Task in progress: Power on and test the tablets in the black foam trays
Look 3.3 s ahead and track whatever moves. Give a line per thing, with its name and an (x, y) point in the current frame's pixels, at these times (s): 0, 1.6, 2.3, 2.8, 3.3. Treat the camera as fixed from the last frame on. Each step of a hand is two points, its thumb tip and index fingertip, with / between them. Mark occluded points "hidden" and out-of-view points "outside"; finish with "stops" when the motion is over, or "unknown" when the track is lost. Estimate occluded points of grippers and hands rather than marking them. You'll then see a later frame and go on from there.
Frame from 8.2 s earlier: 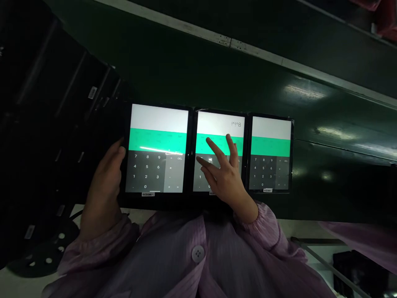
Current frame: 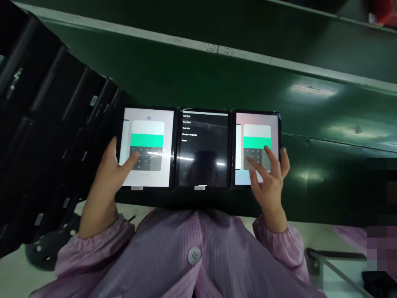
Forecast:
left hand: (140, 151)/(113, 134) (149, 155)/(107, 135) (121, 145)/(120, 137) (123, 144)/(120, 139) (127, 133)/(125, 128)
right hand: (254, 166)/(248, 158) (264, 163)/(265, 151) (276, 164)/(274, 153) (263, 138)/(255, 132) (223, 137)/(216, 128)

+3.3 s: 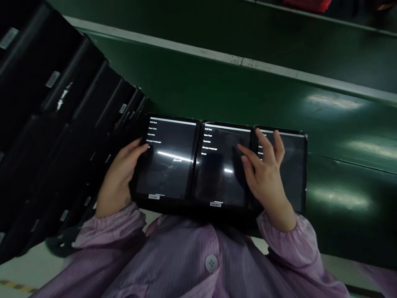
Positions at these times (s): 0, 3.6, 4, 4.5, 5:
left hand: (150, 143)/(148, 137) (144, 140)/(145, 134) (149, 127)/(149, 119) (146, 126)/(148, 120) (144, 139)/(144, 129)
right hand: (245, 157)/(237, 147) (266, 157)/(265, 145) (236, 151)/(235, 138) (237, 161)/(230, 154) (229, 161)/(224, 151)

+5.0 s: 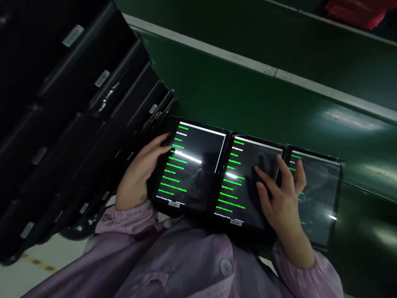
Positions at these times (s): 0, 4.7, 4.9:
black foam tray with three tablets: hidden (254, 186) (243, 204)
right hand: (258, 182)/(253, 170) (385, 264)/(360, 241) (326, 252)/(316, 239)

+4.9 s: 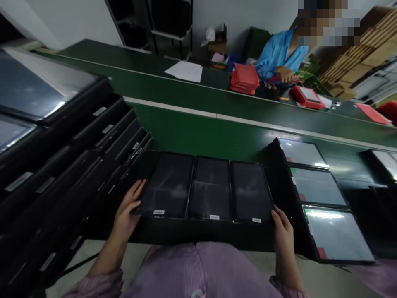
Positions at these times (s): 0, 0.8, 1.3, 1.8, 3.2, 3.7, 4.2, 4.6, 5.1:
black foam tray with three tablets: (212, 190) (212, 186) (213, 180) stops
left hand: (146, 194)/(143, 181) (154, 167)/(154, 163) (153, 167)/(151, 162) (156, 169)/(148, 165) unknown
right hand: (272, 206)/(270, 206) (260, 188)/(258, 191) (263, 185)/(260, 182) (261, 179)/(258, 175) (234, 177)/(229, 172) (249, 182)/(244, 176) (221, 205)/(215, 204) (217, 209)/(211, 207) (227, 201)/(221, 199)

